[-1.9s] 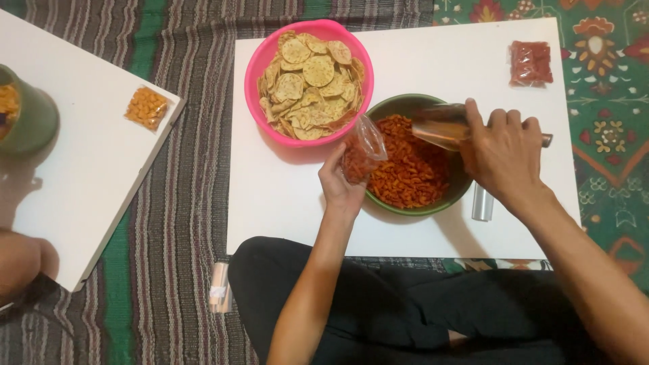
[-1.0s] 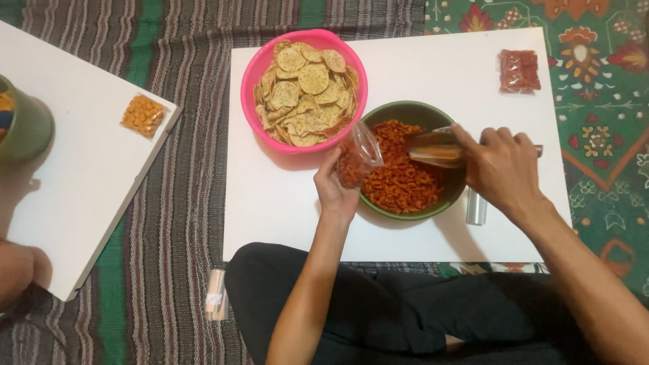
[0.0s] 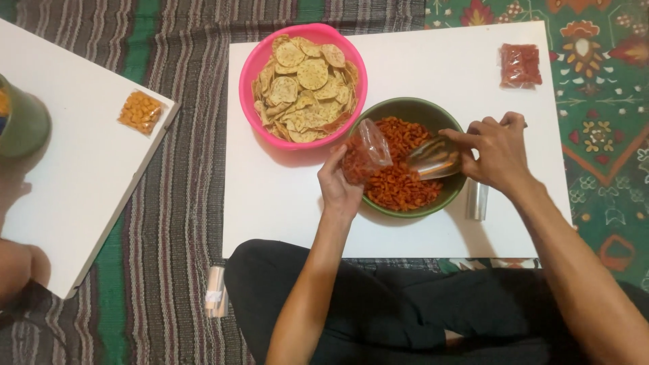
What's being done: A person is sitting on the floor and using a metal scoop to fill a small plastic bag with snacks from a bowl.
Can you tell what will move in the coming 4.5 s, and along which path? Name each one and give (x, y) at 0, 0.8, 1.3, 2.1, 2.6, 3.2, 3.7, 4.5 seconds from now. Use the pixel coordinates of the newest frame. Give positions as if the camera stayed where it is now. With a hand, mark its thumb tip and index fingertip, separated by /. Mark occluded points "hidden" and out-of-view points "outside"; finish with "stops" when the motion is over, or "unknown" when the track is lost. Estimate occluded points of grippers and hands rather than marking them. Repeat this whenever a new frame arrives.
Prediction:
metal scoop: (446, 156) (455, 152) (479, 119) (453, 132) (451, 162) stops
small clear plastic snack bag: (366, 152) (370, 151) (382, 151) (382, 159) (382, 158) (394, 163) (399, 163) (402, 170)
left hand: (343, 149)/(348, 140) (346, 148)/(354, 134) (371, 155)/(367, 139) (377, 163)/(383, 134) (379, 164)/(372, 136) (393, 170)/(388, 145) (401, 167)/(394, 146) (402, 175)/(401, 151)
right hand: (464, 146)/(445, 132) (479, 146)/(468, 126) (513, 102)/(501, 86) (477, 116)/(466, 76) (463, 160)/(463, 130) (403, 228)/(418, 142) (421, 168)/(440, 131) (422, 185)/(419, 155)

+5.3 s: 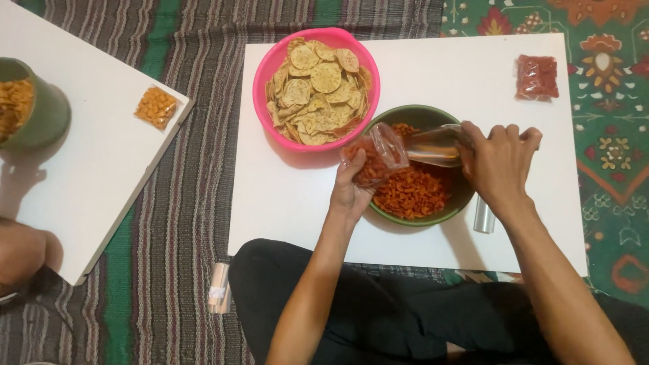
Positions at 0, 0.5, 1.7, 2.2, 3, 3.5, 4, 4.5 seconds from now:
metal scoop: (449, 146) (454, 138) (459, 151) (462, 149) (472, 119) (485, 119) (456, 166) (456, 166)
small clear plastic snack bag: (377, 155) (374, 151) (371, 152) (371, 150) (402, 161) (391, 153) (405, 164) (408, 165)
left hand: (364, 153)/(369, 139) (362, 151)/(364, 132) (359, 151)/(363, 134) (360, 150)/(360, 130) (391, 162)/(397, 143) (383, 160)/(385, 142) (409, 165)/(401, 149) (403, 164)/(404, 150)
right hand: (463, 142)/(467, 123) (477, 139)/(465, 113) (470, 152)/(475, 133) (482, 151)/(482, 129) (475, 122)/(515, 82) (511, 132)/(527, 108) (423, 203)/(435, 157) (413, 176)/(426, 145)

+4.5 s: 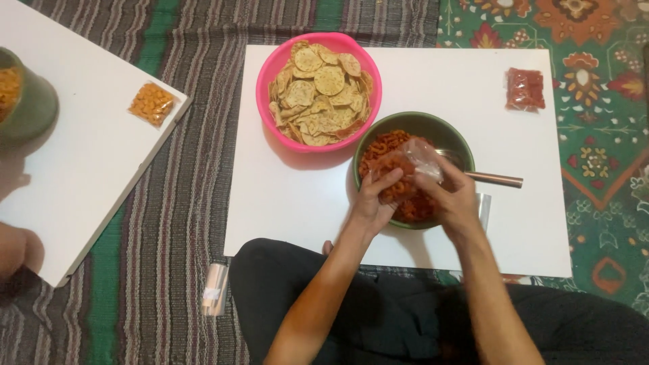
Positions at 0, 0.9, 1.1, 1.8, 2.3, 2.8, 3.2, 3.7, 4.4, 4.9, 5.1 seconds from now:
metal scoop: (453, 171) (442, 175) (455, 152) (450, 167) (456, 160) (500, 137) (479, 133) (468, 130) (438, 179) stops
small clear plastic snack bag: (404, 169) (377, 158) (380, 157) (381, 155) (377, 156) (388, 156) (400, 165) (400, 168) (395, 167) (410, 165) (409, 165)
left hand: (399, 168)/(400, 155) (373, 158)/(370, 145) (378, 159)/(374, 142) (374, 161)/(368, 133) (370, 159)/(371, 134) (382, 161)/(379, 137) (398, 169)/(399, 150) (390, 171)/(396, 148) (389, 175)/(385, 146) (405, 171)/(405, 152) (406, 170)/(406, 156)
right hand: (409, 180)/(421, 150) (457, 174)/(450, 171) (479, 160)/(468, 142) (462, 162)/(454, 144) (479, 160)/(476, 142) (530, 134)/(542, 120) (525, 118)/(531, 97) (502, 118)/(515, 84) (441, 183)/(478, 152) (405, 169)/(414, 142) (414, 156)/(418, 149)

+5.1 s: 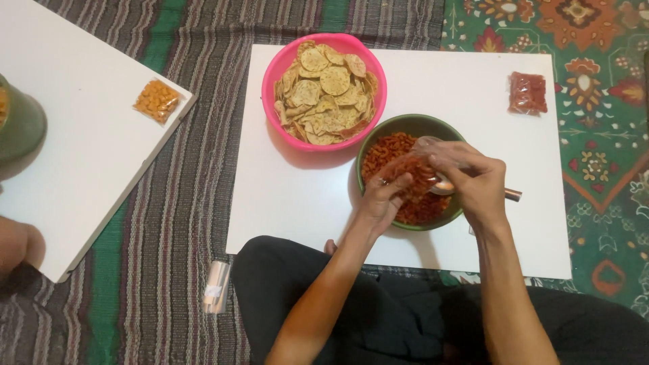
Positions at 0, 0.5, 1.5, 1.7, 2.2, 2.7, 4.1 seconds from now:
small clear plastic snack bag: (414, 168) (411, 170) (414, 173) (414, 177) (410, 165) (424, 177) (414, 184)
left hand: (409, 173)/(409, 159) (409, 169)/(405, 153) (408, 168)/(408, 153) (412, 170)/(415, 156) (392, 157)/(399, 143) (398, 162)/(398, 158) (402, 167)/(418, 162)
right hand: (421, 159)/(425, 152) (422, 169)/(428, 158) (419, 179)/(423, 123) (425, 155)/(427, 123) (446, 157)/(449, 136) (431, 171)/(439, 153) (420, 198)/(435, 168)

